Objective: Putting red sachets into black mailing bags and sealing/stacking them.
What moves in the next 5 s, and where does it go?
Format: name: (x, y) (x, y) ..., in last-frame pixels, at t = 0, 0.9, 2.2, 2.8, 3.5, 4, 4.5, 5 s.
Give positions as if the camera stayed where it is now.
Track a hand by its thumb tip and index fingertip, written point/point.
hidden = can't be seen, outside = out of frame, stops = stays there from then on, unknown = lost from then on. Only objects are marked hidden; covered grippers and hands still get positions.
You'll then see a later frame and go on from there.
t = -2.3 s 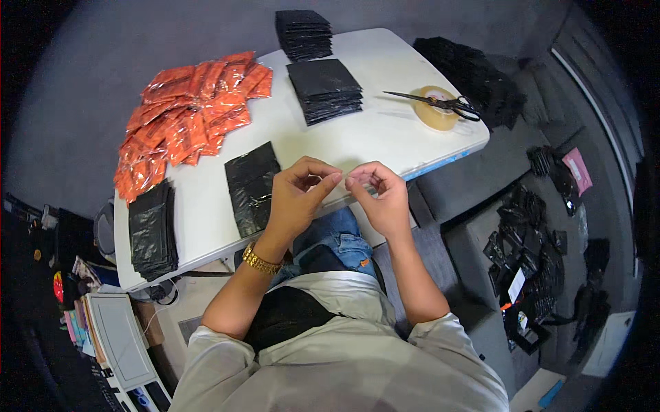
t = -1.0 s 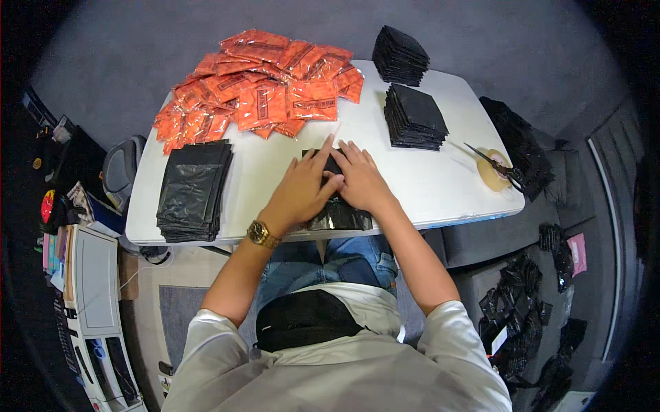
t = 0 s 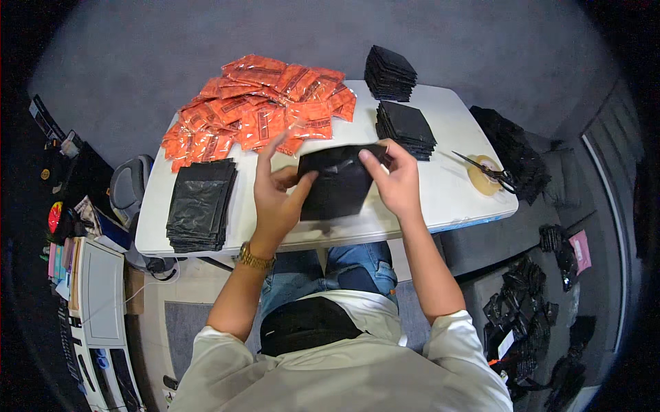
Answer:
filled black mailing bag: (336, 181) (342, 163) (334, 173) (330, 203) stops
strip of clear tape: (296, 125) (291, 118) (291, 114) (330, 175) (346, 171) (323, 165) (301, 161) (284, 141)
left hand: (314, 176)/(282, 136) (329, 184)/(285, 126) (312, 160)/(282, 120) (322, 219)/(313, 183) (345, 217)/(335, 177) unknown
right hand: (358, 152)/(368, 161) (372, 121)/(375, 136) (351, 155)/(353, 158) (342, 213)/(351, 185) (325, 212)/(336, 179) (325, 212)/(336, 180) (337, 221)/(360, 184) (341, 171)/(356, 151)

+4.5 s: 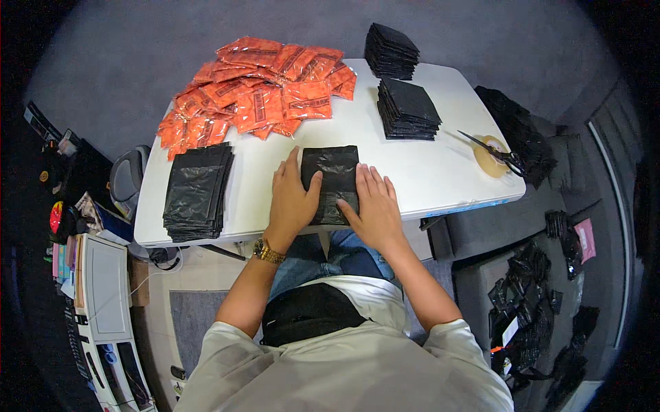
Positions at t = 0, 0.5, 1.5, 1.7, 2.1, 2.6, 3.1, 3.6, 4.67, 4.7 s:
filled black mailing bag: (331, 184) (328, 186) (339, 126) (333, 117) (332, 174) stops
strip of clear tape: (299, 142) (282, 123) (284, 69) (286, 63) (303, 139) (334, 125) (334, 128) (335, 128) (322, 168) (318, 163)
left hand: (319, 175)/(293, 148) (306, 151)/(280, 127) (316, 119)/(277, 75) (300, 100)/(278, 72) (299, 164)/(295, 138) (343, 169)/(326, 134) (344, 169)/(327, 136) (339, 167)/(328, 135) (311, 217)/(310, 175) (313, 214)/(306, 170)
right hand: (339, 204)/(362, 165) (342, 152)/(357, 131) (367, 89)/(378, 70) (365, 87)/(376, 70) (368, 163)/(370, 157) (326, 167)/(331, 142) (325, 169)/(333, 140) (340, 193)/(348, 153) (364, 205)/(364, 202) (364, 202)/(365, 199)

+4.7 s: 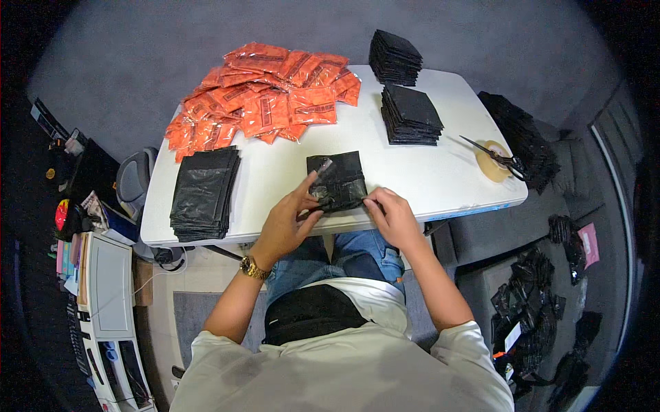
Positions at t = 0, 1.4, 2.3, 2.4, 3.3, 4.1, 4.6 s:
strip of clear tape: (323, 167) (304, 143) (294, 162) (293, 161) (329, 166) (322, 176) (328, 166)
left hand: (317, 216)/(311, 173) (313, 187)/(296, 149) (304, 193)/(286, 164) (301, 192)/(285, 167) (327, 217)/(321, 177) (328, 229)/(312, 185) (333, 216)/(320, 178)
right hand: (367, 205)/(368, 202) (357, 181)/(365, 182) (356, 183)/(364, 183) (357, 184)/(365, 183) (335, 234)/(347, 193) stops

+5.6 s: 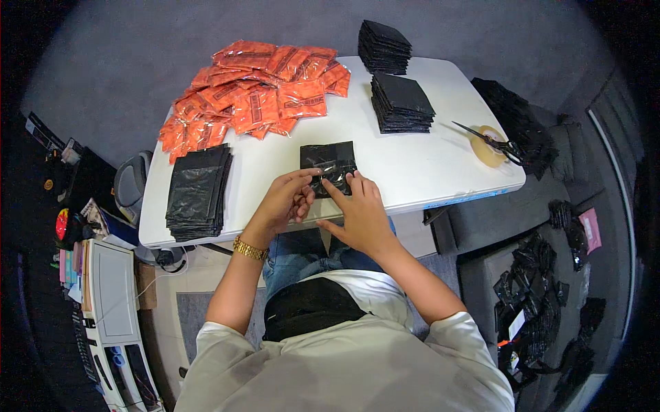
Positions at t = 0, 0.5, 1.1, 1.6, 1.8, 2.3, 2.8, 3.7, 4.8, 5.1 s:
filled black mailing bag: (329, 169) (328, 169) (328, 169) (328, 168) (329, 168) (327, 168) (328, 168) (330, 178) (336, 180) (328, 184)
left hand: (306, 176)/(319, 171) (309, 171)/(325, 173) (317, 174)/(326, 178) (324, 174)/(323, 179) (320, 164)/(306, 171) (334, 196)/(330, 171) (325, 185)/(318, 165) (310, 208)/(319, 181) (337, 181)/(331, 153) (326, 153)/(316, 150)

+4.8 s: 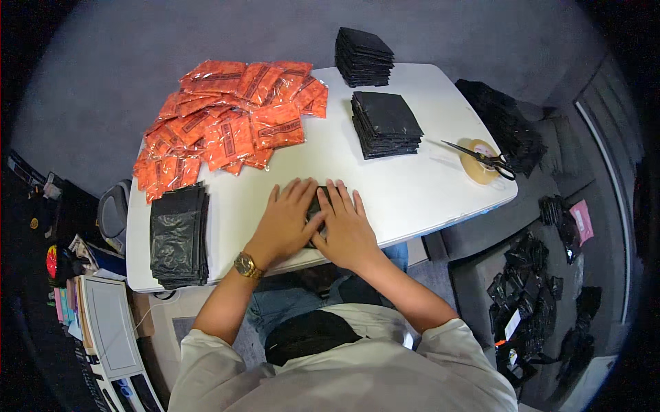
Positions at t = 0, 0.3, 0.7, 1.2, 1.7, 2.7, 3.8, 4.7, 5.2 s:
filled black mailing bag: (321, 213) (313, 222) (348, 188) (396, 98) (390, 110) (383, 117) (389, 114) stops
red sachet: (277, 128) (277, 128) (277, 128) (277, 128) (277, 128) (277, 128) (277, 128) (290, 129) (307, 210)
left hand: (321, 216)/(313, 184) (307, 185)/(297, 181) (306, 133)/(312, 147) (370, 86)/(367, 95) (365, 97)/(354, 101) (380, 114)/(365, 95) (367, 140)/(355, 115) (265, 175)/(268, 175) (251, 177)/(252, 176)
right hand: (312, 228)/(325, 188) (312, 240)/(329, 191) (366, 177)/(362, 176) (409, 100)/(417, 92) (408, 113)/(410, 103) (372, 112)/(370, 98) (366, 167)/(387, 147) (307, 125)/(315, 122) (309, 162)/(302, 138)

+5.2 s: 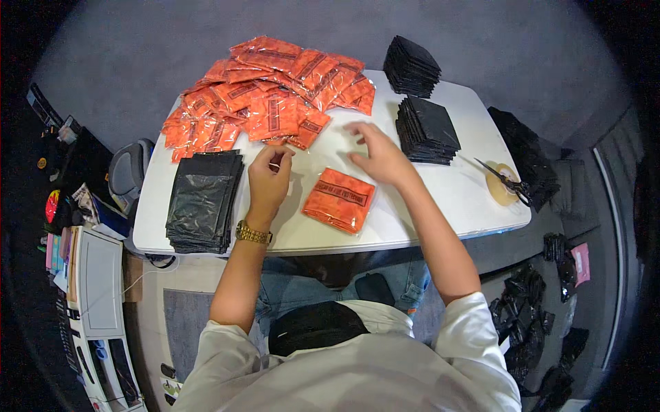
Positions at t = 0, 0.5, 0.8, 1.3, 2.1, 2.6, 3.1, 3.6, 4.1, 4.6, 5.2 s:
red sachet: (338, 200) (340, 205) (340, 205) (337, 204) (307, 204) (306, 203) (308, 205) (306, 205) (275, 200) (257, 203) (257, 203)
empty black mailing bag: (201, 200) (201, 200) (201, 200) (201, 200) (201, 200) (201, 200) (201, 200) (201, 200) (201, 200) (200, 198) (319, 203)
left hand: (289, 157)/(290, 157) (333, 226)/(335, 193) (352, 223)/(348, 183) (351, 222)/(345, 182) (298, 201)/(273, 176) (324, 214)/(306, 178) (317, 223)/(298, 187) (314, 232)/(297, 196) (236, 229)/(228, 214) (211, 222)/(206, 222) (277, 187)/(268, 171)
right hand: (349, 154)/(345, 130) (355, 220)/(368, 190) (344, 212)/(355, 182) (343, 214)/(355, 182) (321, 211)/(326, 181) (313, 214)/(318, 178) (318, 219)/(325, 185) (316, 230)/(324, 193) (290, 218)/(293, 184) (240, 247)/(227, 217) (342, 198)/(338, 191)

